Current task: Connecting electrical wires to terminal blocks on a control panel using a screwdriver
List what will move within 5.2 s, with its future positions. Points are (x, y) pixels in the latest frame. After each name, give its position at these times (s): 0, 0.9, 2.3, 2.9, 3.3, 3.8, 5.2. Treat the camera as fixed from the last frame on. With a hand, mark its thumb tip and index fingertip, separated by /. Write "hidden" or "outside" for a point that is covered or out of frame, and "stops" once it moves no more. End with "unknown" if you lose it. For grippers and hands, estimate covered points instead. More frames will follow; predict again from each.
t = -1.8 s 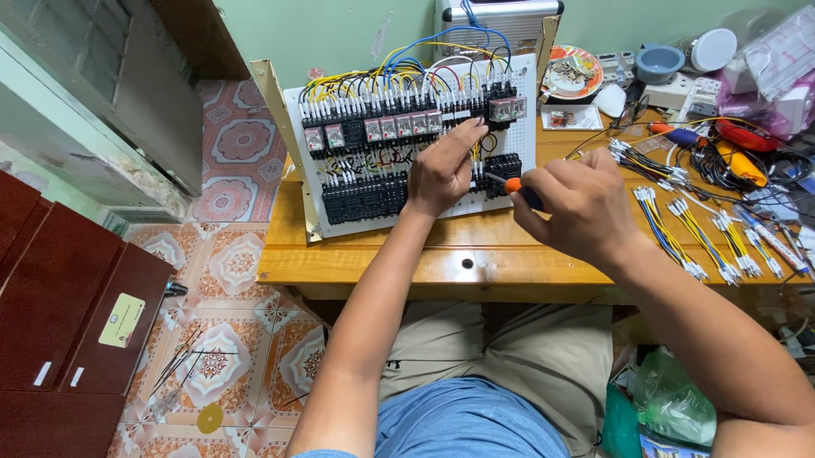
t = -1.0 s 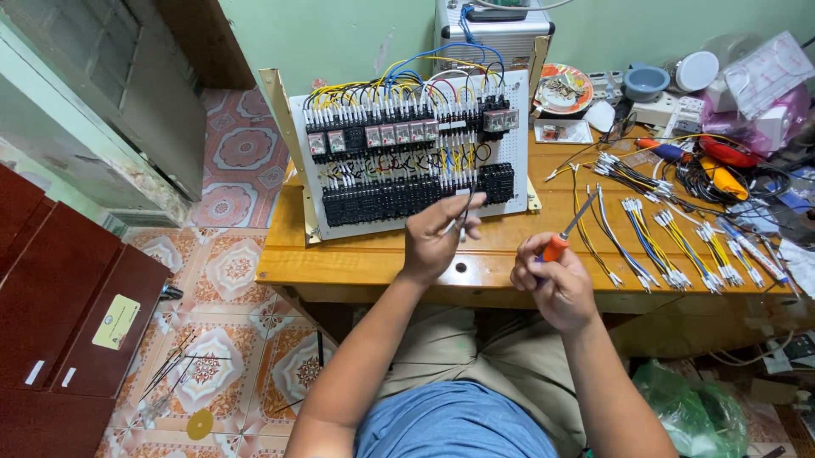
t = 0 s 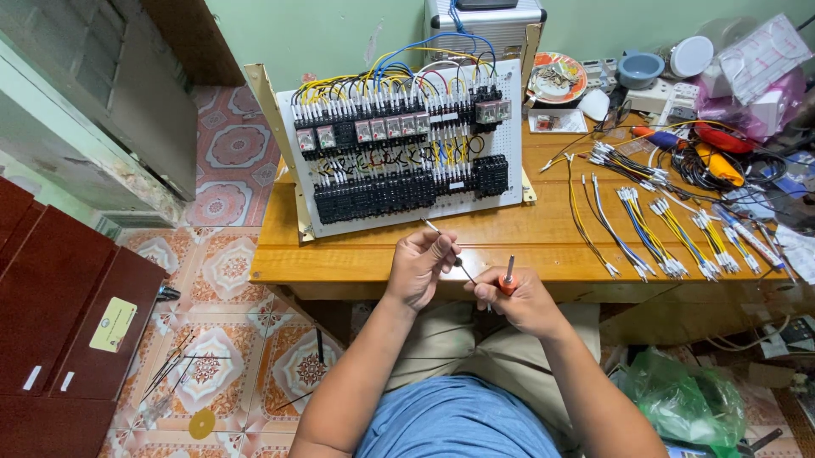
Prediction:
orange and blue screwdriver: (508, 282) (519, 262) (508, 260) (500, 260) (500, 259) (506, 258) (513, 257)
short black wire with white ends: (463, 268) (481, 272) (463, 249) (458, 238) (460, 240) (461, 243) (456, 247)
left hand: (449, 235)/(453, 236) (482, 271)/(487, 269) (463, 240)/(458, 234) (468, 242)/(458, 228) (462, 232)/(454, 223) (447, 224)/(444, 217) (426, 220)/(430, 225)
right hand: (472, 284)/(469, 287) (477, 268)/(479, 268) (478, 268)/(483, 268) (474, 265)/(477, 268) (473, 265)/(480, 269) (473, 268)/(476, 270) (475, 272)/(482, 270)

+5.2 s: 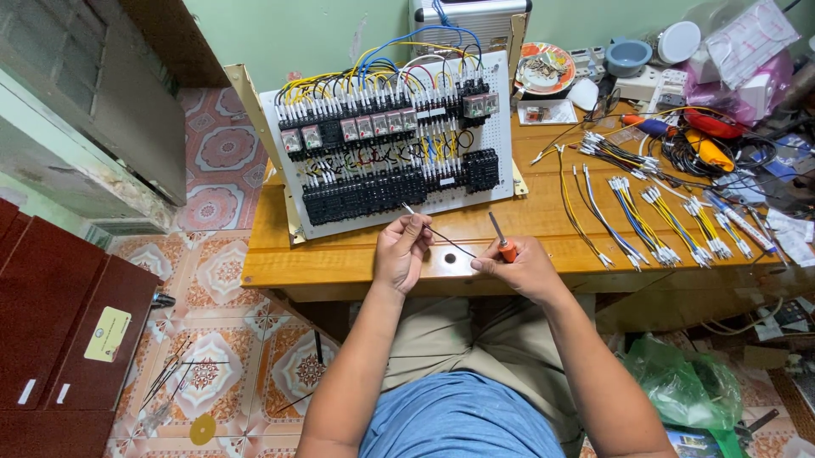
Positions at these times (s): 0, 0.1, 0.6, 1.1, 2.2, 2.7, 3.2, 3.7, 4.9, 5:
orange and blue screwdriver: (507, 249) (506, 249) (505, 252) (503, 249) (507, 251) (692, 237) (717, 234) (708, 239) (663, 235) (641, 224)
short black wire with white ends: (450, 242) (450, 243) (448, 240) (446, 240) (457, 241) (635, 230) hidden hidden hidden hidden
left hand: (418, 215)/(423, 220) (417, 215)/(422, 220) (416, 215)/(418, 216) (410, 215)/(412, 216) (444, 225)/(438, 217) (455, 231)/(452, 223) (466, 232)/(463, 225) (461, 231)/(457, 226) (457, 216)/(454, 207) (448, 186)/(444, 179)
right hand: (469, 266)/(476, 263) (469, 268)/(476, 265) (469, 264)/(472, 264) (468, 265)/(468, 263) (469, 268)/(469, 265) (640, 234)/(642, 230) (681, 230)/(688, 227) (677, 239)/(685, 235) (658, 256)/(675, 235) (638, 244)/(651, 221)

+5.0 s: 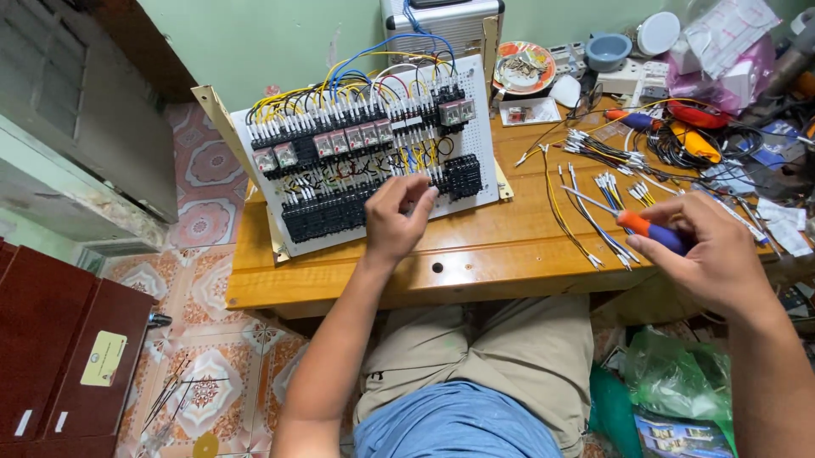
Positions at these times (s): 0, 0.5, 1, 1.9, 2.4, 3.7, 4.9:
orange and blue screwdriver: (634, 223) (509, 151) (459, 123) (458, 115) (453, 122) hidden (449, 118)
left hand: (433, 191)/(429, 185) (438, 151)/(442, 139) (444, 153)/(441, 145) (432, 156)/(440, 155) (426, 155)/(435, 152) (429, 154)/(442, 152) (441, 159)/(427, 164)
right hand: (632, 243)/(645, 220) (513, 159)/(517, 152) (466, 126)/(464, 126) (450, 115)/(462, 107) (452, 128)/(439, 116) (468, 132)/(444, 124) (439, 125)/(455, 93)

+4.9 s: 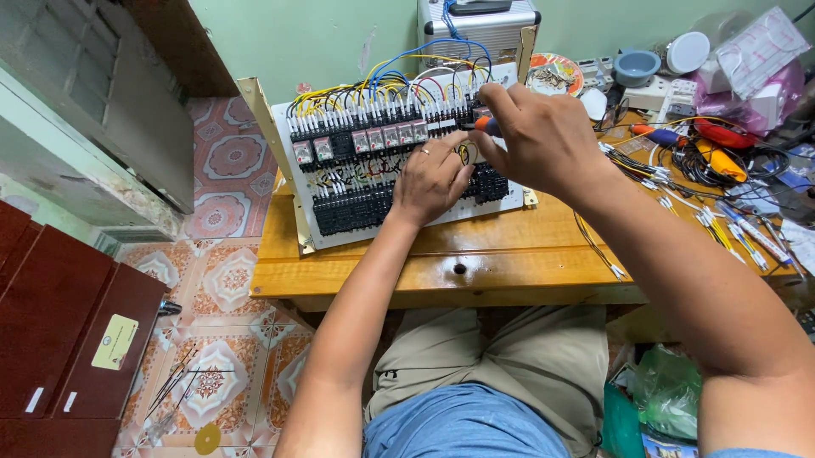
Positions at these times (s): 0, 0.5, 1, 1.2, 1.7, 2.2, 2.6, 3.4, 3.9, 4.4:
orange and blue screwdriver: (485, 123) (483, 122) (484, 128) (488, 125) (487, 129) (487, 130) (490, 134) (505, 196) (498, 197) (489, 194)
left hand: (470, 164)/(456, 168) (468, 158)/(467, 150) (461, 154)/(466, 139) (462, 154)/(468, 139) (466, 158)/(466, 154) (471, 168)/(459, 165) (476, 167)/(459, 163) (470, 162)/(471, 158) (465, 158)/(473, 158) (466, 160)/(472, 164)
right hand: (474, 130)/(492, 100) (476, 123)/(496, 104) (482, 126)/(502, 123) (485, 130)/(499, 107) (490, 131)/(491, 110) (487, 131)/(493, 111) (493, 133)/(505, 132) (513, 200)/(521, 196) (504, 204)/(510, 200) (494, 195)/(494, 189)

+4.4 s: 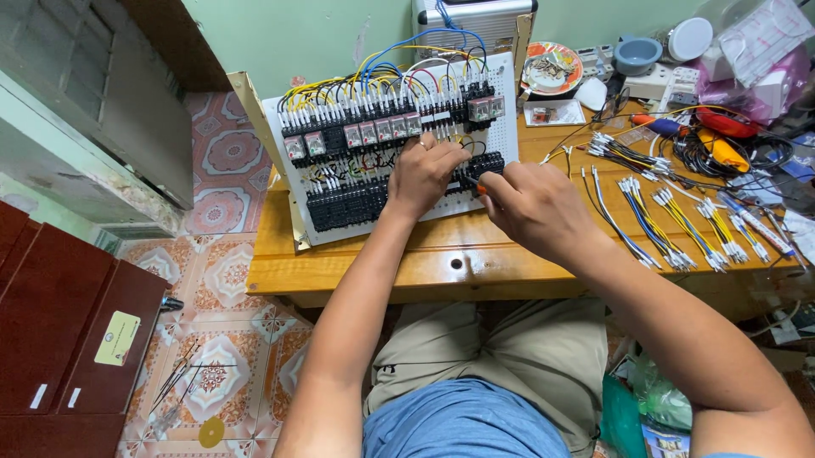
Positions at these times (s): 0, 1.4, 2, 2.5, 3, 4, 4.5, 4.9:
orange and blue screwdriver: (483, 188) (484, 189) (482, 187) (484, 185) (483, 186) (486, 189) (547, 155) (535, 209)
short black wire with white ends: (478, 145) (472, 140) (471, 140) (471, 141) (470, 141) (468, 139) (466, 138) (453, 203)
left hand: (461, 153)/(467, 157) (461, 150)/(467, 152) (459, 150)/(467, 152) (459, 150)/(465, 153) (459, 150)/(465, 153) (456, 151)/(462, 154) (460, 152)/(461, 152) (460, 188)/(460, 185)
right hand: (488, 189)/(488, 183) (493, 203)/(490, 204) (496, 199)/(483, 175) (491, 198)/(486, 170) (486, 192)/(487, 174) (486, 193)/(491, 179) (583, 152)/(562, 143) (507, 221)/(508, 204)

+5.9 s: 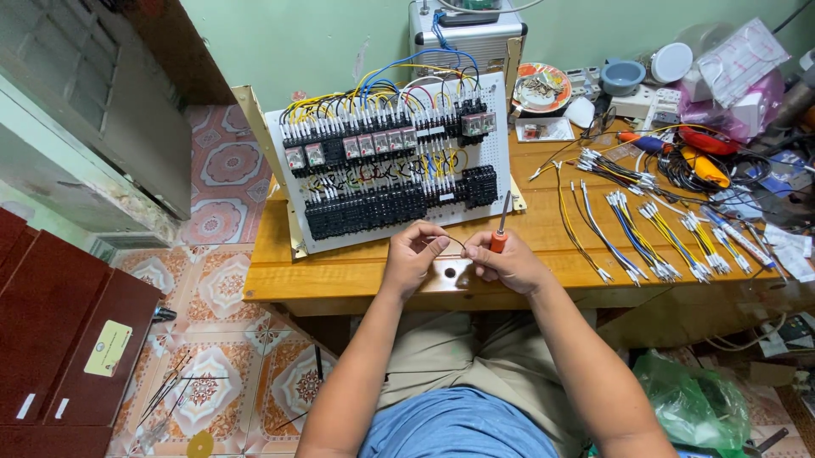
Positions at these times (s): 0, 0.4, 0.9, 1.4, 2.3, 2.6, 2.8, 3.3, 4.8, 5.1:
orange and blue screwdriver: (498, 239) (485, 245) (484, 246) (485, 245) (478, 252) (482, 250) (483, 252) (486, 249) (490, 256) (491, 256)
short black wire with white ends: (456, 240) (452, 254) stops
left hand: (449, 236)/(446, 232) (439, 234)/(435, 240) (417, 227)/(419, 238) (411, 229)/(419, 237) (413, 231)/(415, 238) (422, 231)/(416, 239) (423, 230)/(415, 238) (420, 228)/(415, 235) stops
right hand: (467, 250)/(466, 255) (455, 258)/(465, 266) (458, 271)/(468, 272) (460, 272)/(469, 272) (458, 285)/(463, 281) (464, 286)/(471, 280) stops

